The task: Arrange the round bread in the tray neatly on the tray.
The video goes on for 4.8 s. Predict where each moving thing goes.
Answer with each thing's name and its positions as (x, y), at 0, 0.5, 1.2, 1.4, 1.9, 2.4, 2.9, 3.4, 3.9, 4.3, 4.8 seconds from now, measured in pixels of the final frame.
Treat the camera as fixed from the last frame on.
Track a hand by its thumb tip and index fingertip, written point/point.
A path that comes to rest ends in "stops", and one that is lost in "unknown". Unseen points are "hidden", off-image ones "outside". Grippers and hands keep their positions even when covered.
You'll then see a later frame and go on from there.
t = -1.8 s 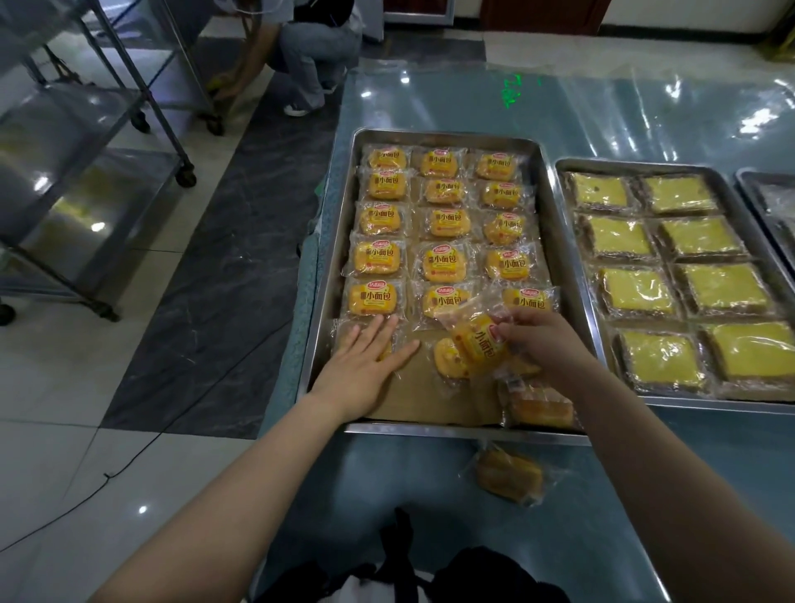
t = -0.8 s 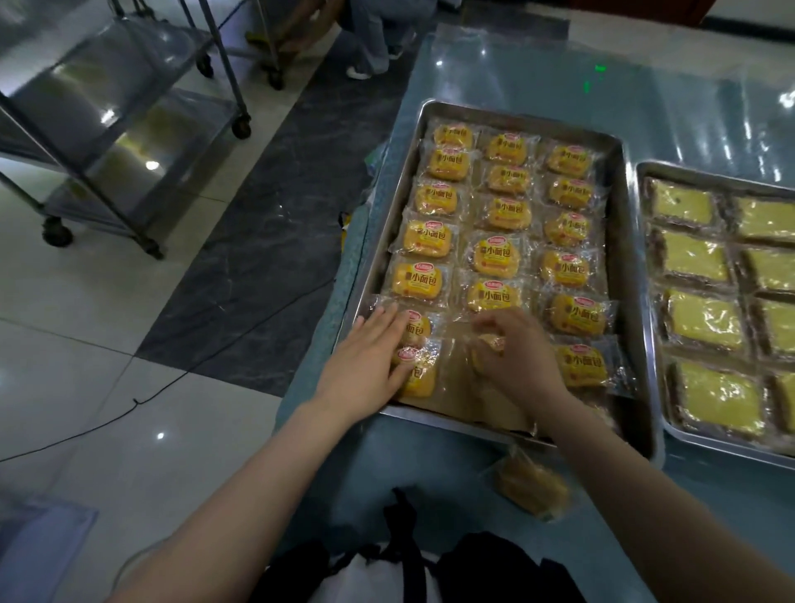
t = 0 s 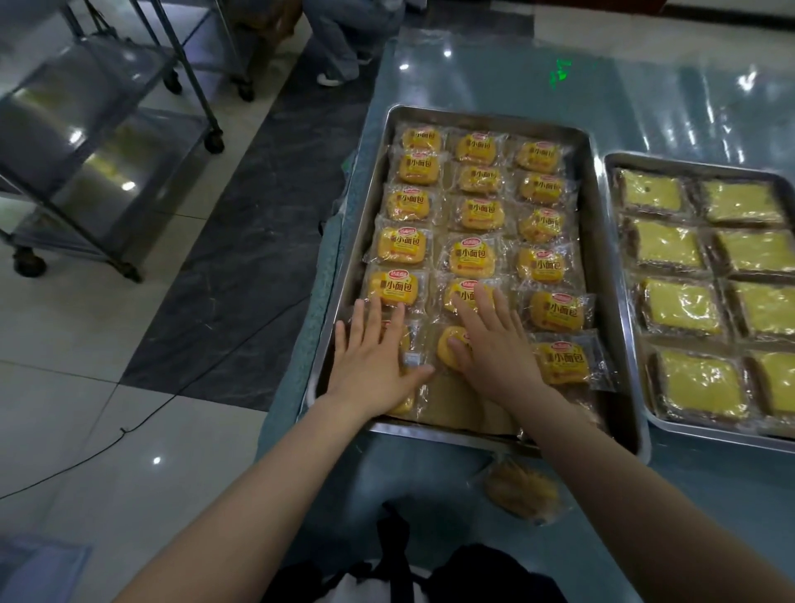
wrapped round yellow bread: (522, 490) (522, 490) (522, 490) (522, 490) (522, 490) (509, 445) (470, 363) (476, 385) (459, 371) (470, 398) (470, 399)
wrapped round yellow bread: (581, 414) (581, 414) (581, 414) (581, 414) (591, 454) (621, 470) (609, 455) (611, 421) (603, 396) (586, 426) (563, 409)
left hand: (429, 364)/(399, 297) (426, 335)/(402, 278) (411, 339)/(409, 312) (398, 347)/(404, 312) (490, 439)/(491, 422) (489, 436)/(493, 429) (441, 363)/(445, 359) (439, 391)/(460, 406) (440, 382)/(455, 394) (460, 415)/(470, 399) (406, 369)/(409, 329)
right hand: (450, 335)/(458, 290) (444, 324)/(454, 282) (466, 340)/(472, 301) (517, 359)/(509, 346) (565, 427)/(556, 394) (557, 426)/(560, 408) (552, 397)/(559, 392) (584, 382)/(581, 367) (598, 374)/(612, 359) (587, 398)/(594, 390) (535, 396)/(549, 334)

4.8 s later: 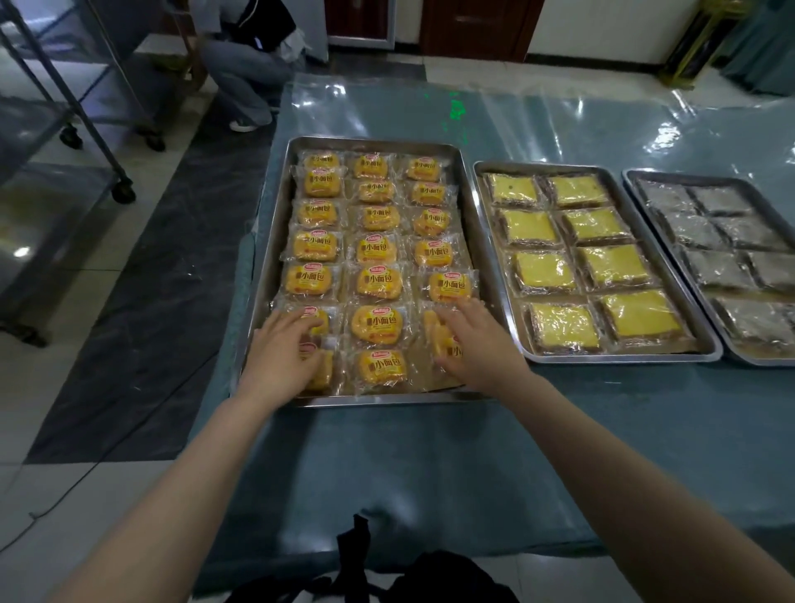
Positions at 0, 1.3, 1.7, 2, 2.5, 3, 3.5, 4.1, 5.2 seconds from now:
left hand: (322, 349)/(321, 315) (333, 296)/(323, 264) (340, 243)/(333, 206) (341, 226)/(328, 195) (340, 210)/(318, 174) (346, 188)/(334, 169) (350, 174)/(337, 157) (343, 222)/(325, 192) (341, 235)/(334, 207)
right hand: (434, 353)/(439, 301) (439, 282)/(448, 249) (421, 240)/(426, 214) (409, 227)/(417, 200) (423, 209)/(424, 186) (416, 202)/(415, 187) (405, 178)/(403, 166) (415, 223)/(418, 200) (410, 237)/(411, 212)

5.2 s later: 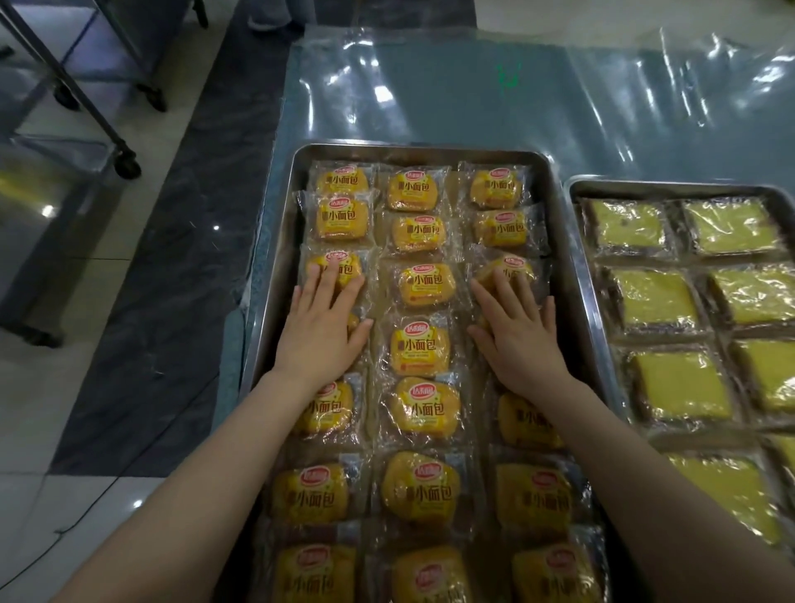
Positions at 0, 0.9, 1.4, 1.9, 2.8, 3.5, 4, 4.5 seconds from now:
left hand: (368, 317)/(358, 269) (371, 411)/(346, 347) (367, 415)/(342, 352) (357, 536)/(332, 462) (348, 531)/(332, 461) (355, 530)/(334, 459) (353, 530)/(329, 447) (334, 470)/(309, 400)
right hand: (472, 322)/(473, 278) (480, 390)/(489, 334) (413, 398)/(416, 340) (517, 512)/(521, 438) outside/(391, 549) (392, 569)/(407, 478) (427, 506)/(445, 435) (391, 429)/(401, 363)

